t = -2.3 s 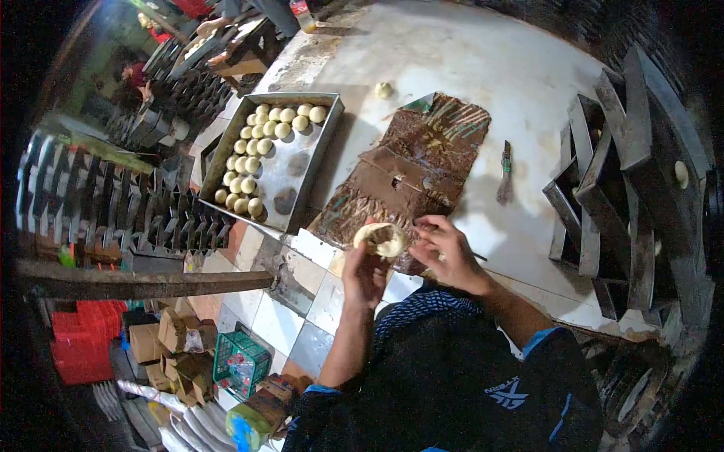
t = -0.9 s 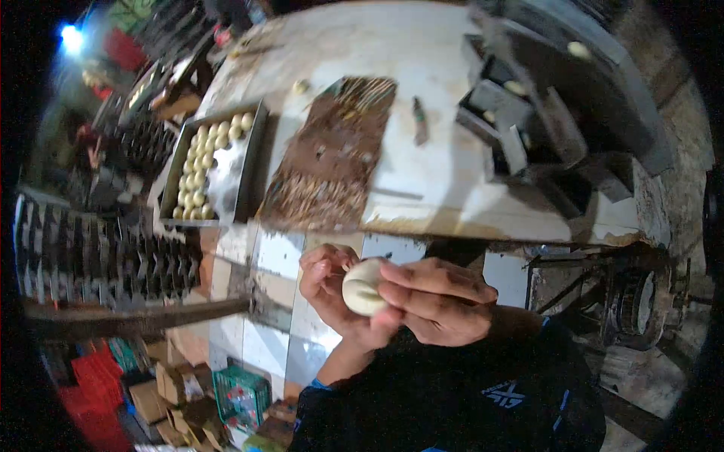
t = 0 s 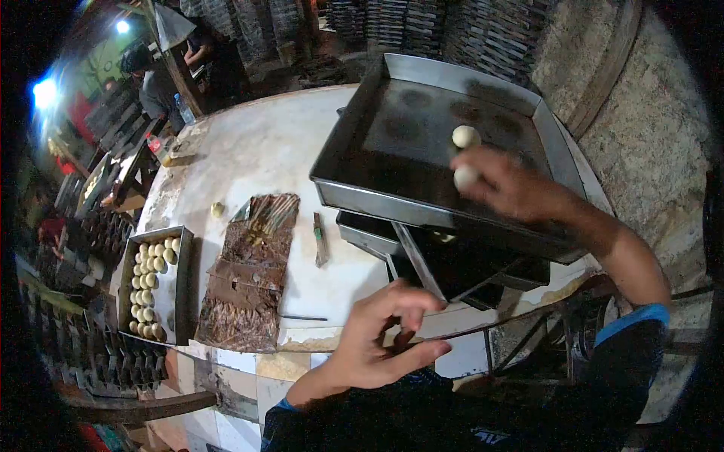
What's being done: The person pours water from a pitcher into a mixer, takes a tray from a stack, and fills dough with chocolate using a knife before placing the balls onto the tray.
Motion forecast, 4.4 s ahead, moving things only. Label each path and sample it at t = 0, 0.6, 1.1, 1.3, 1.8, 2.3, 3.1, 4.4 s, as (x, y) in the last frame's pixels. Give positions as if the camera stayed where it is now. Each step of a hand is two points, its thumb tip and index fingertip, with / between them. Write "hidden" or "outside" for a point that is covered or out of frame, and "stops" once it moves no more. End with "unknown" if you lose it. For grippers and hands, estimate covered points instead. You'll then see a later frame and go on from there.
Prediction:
pale dough ball: (157, 331) (151, 328) (201, 302) (279, 300) (293, 352) (242, 408) (226, 341) (199, 439)
thin metal spreading knife: (303, 318) (303, 318) (303, 318) (303, 318) (303, 318) (303, 318) (287, 304) (293, 319)
left hand: (441, 347)/(435, 302) (158, 327)/(153, 328) (196, 313)/(184, 303) (267, 322)/(224, 280) (276, 361)/(265, 326) (217, 414)/(233, 406) (204, 339)/(212, 326) (191, 446)/(181, 432)
right hand: (472, 182)/(460, 159) (428, 290)/(417, 259) (260, 305)/(257, 293) (262, 303)/(264, 288) (265, 349)/(269, 334) (212, 393)/(218, 390) (300, 306)/(293, 300) (185, 441)/(183, 428)

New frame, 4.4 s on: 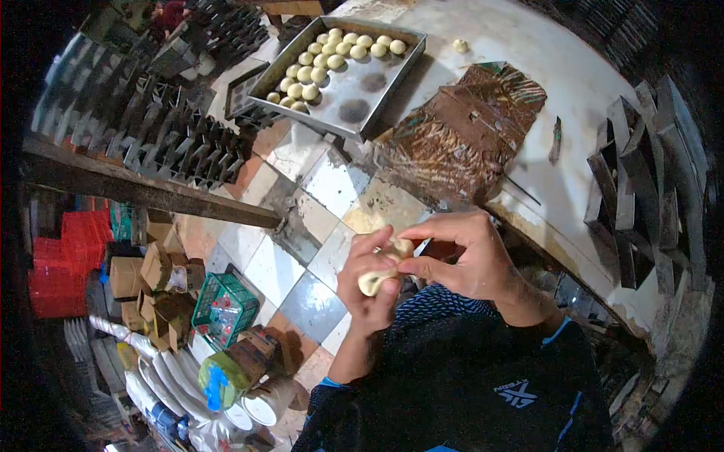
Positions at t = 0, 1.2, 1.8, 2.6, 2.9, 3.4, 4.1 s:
pale dough ball: (382, 268) (671, 238) hidden hidden hidden hidden hidden
pale dough ball: (299, 107) (299, 107) (299, 107) (288, 101) (381, 94) (581, 188) (434, 273)
left hand: (398, 278)/(388, 246) (669, 235)/(662, 234) (679, 220)/(685, 200) (296, 100)/(290, 104) (386, 101)/(380, 86) (583, 192)/(572, 166) (436, 270)/(448, 259)
right hand: (408, 265)/(411, 240) (671, 255)/(678, 244) (683, 160)/(681, 138) (689, 180)/(686, 155) (614, 166)/(611, 158) (592, 199)/(596, 167) (445, 238)/(428, 227)

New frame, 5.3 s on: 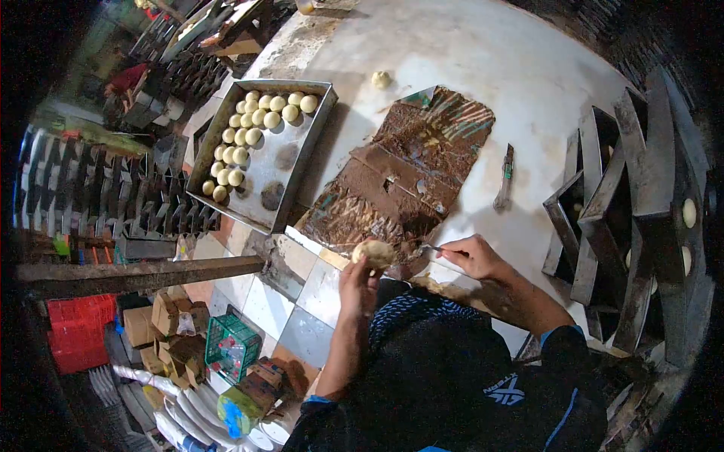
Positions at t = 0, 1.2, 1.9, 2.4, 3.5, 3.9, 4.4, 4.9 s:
pale dough ball: (373, 254) (277, 413) (375, 434) (553, 397) hidden hidden (675, 165) (675, 165)
pale dough ball: hidden hidden hidden hidden hidden (252, 144) (438, 210) (532, 350)
left hand: (361, 253)/(371, 244) (276, 429)/(267, 398) outside/(374, 448) (613, 421)/(606, 404) (409, 244)/(400, 240) (251, 130)/(254, 142) (431, 224)/(412, 186) (522, 349)/(519, 313)
right hand: (448, 251)/(441, 245) (280, 424)/(277, 419) outside/(389, 451) (595, 411)/(602, 403) unknown

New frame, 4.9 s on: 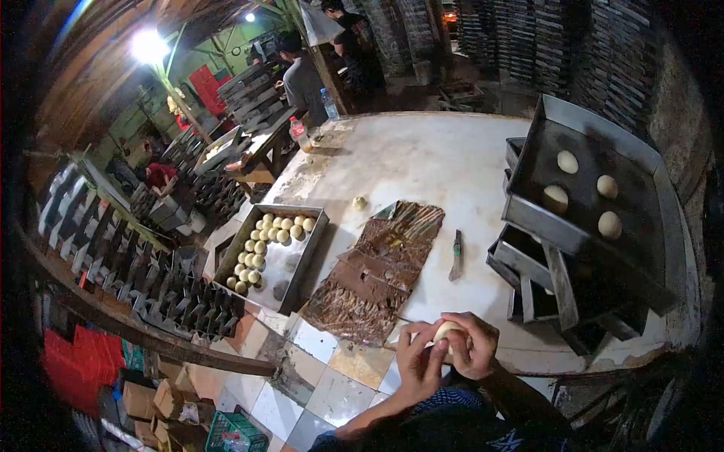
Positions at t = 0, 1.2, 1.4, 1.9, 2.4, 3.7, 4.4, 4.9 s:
pale dough ball: (450, 337) (314, 328) (329, 321) (362, 311) (298, 336) (471, 408) (675, 240) (644, 208)
thin metal spreading knife: (407, 321) (403, 307) (402, 308) (394, 314) (420, 320) stops
left hand: (442, 338)/(429, 311) (304, 326)/(311, 315) (317, 321)/(323, 311) (348, 310)/(359, 305) (318, 349)/(293, 331) (500, 425)/(488, 365) (637, 335)/(647, 301) (458, 355)/(464, 338)
right hand: (439, 338)/(443, 311) (414, 318)/(403, 303) (416, 313)/(408, 301) (408, 319)/(397, 307) (302, 346)/(305, 330) (482, 411)/(486, 400) (682, 231)/(672, 221) (661, 186)/(662, 153)

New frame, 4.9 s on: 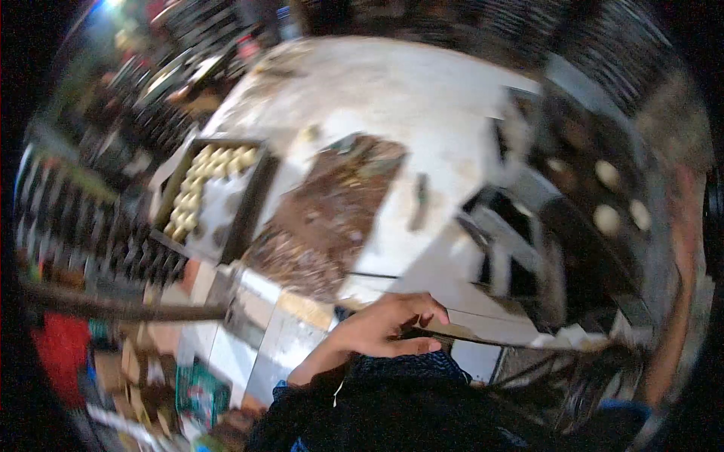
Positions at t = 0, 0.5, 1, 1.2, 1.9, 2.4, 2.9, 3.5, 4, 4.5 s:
pale dough ball: hidden (178, 231) (328, 251) (377, 276) (265, 358) (270, 343) (265, 294) (307, 269) (247, 295) (229, 396)
thin metal spreading knife: (373, 275) (373, 275) (373, 275) (373, 275) (373, 275) (360, 275) (350, 263) (345, 267) (370, 282) (370, 282)
left hand: (426, 345)/(434, 325) (191, 215)/(186, 223) (325, 263)/(306, 223) (380, 297)/(368, 247) (262, 360)/(275, 347) (252, 344)/(272, 329) (251, 289)/(254, 275) (285, 265)/(298, 257) (264, 309)/(234, 289) (233, 406)/(216, 392)
right hand: (671, 208)/(679, 175) (605, 403)/(618, 372) (345, 274)/(350, 253) (371, 284)/(373, 254) (263, 347)/(263, 325) (366, 282)/(362, 271) (364, 267)/(357, 255) (369, 274)/(352, 258) (239, 315)/(244, 290) (221, 408)/(219, 392)

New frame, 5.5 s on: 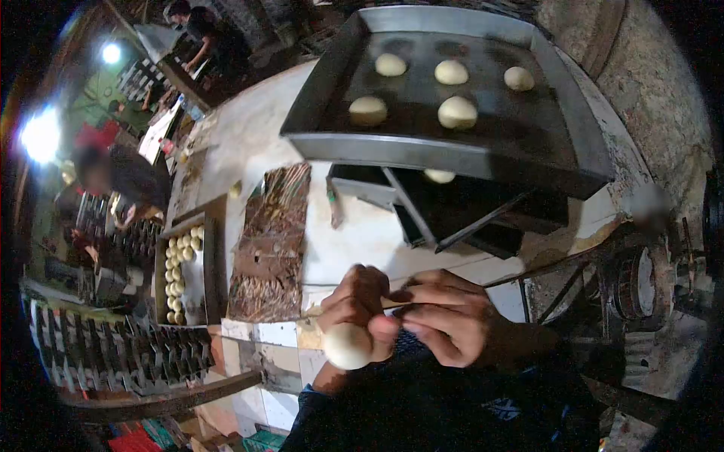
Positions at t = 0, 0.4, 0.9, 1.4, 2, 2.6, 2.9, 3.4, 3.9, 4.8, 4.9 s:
pale dough ball: (347, 345) (507, 306) (526, 123) (529, 122) (529, 122) (529, 122) (529, 122) (529, 122) (529, 122) hidden hidden
pale dough ball: hidden hidden hidden (187, 266) (269, 264) (279, 336) (247, 387) (249, 354) (244, 315) (226, 315) (211, 331)
thin metal spreading knife: (321, 285) (321, 285) (321, 285) (321, 285) (321, 285) (321, 285) (321, 285) (304, 284) (300, 279) (288, 289) (288, 289)
left hand: (410, 316)/(393, 307) (534, 300)/(539, 269) (345, 331)/(349, 303) (187, 254)/(188, 263) (268, 274)/(232, 240) (277, 340)/(260, 307) (252, 388)/(260, 377) (236, 358)/(249, 339) (230, 320)/(240, 306) (236, 319)/(222, 309) (230, 339)/(210, 331)
right hand: (412, 329)/(407, 314) (534, 284)/(520, 258) (526, 117)/(517, 76) (348, 238)/(390, 207) (274, 269)/(278, 254) (277, 318)/(278, 311) (236, 374)/(237, 362) (311, 288)/(300, 276) (313, 278)/(311, 273) (224, 325)/(227, 306) (212, 342)/(209, 325)

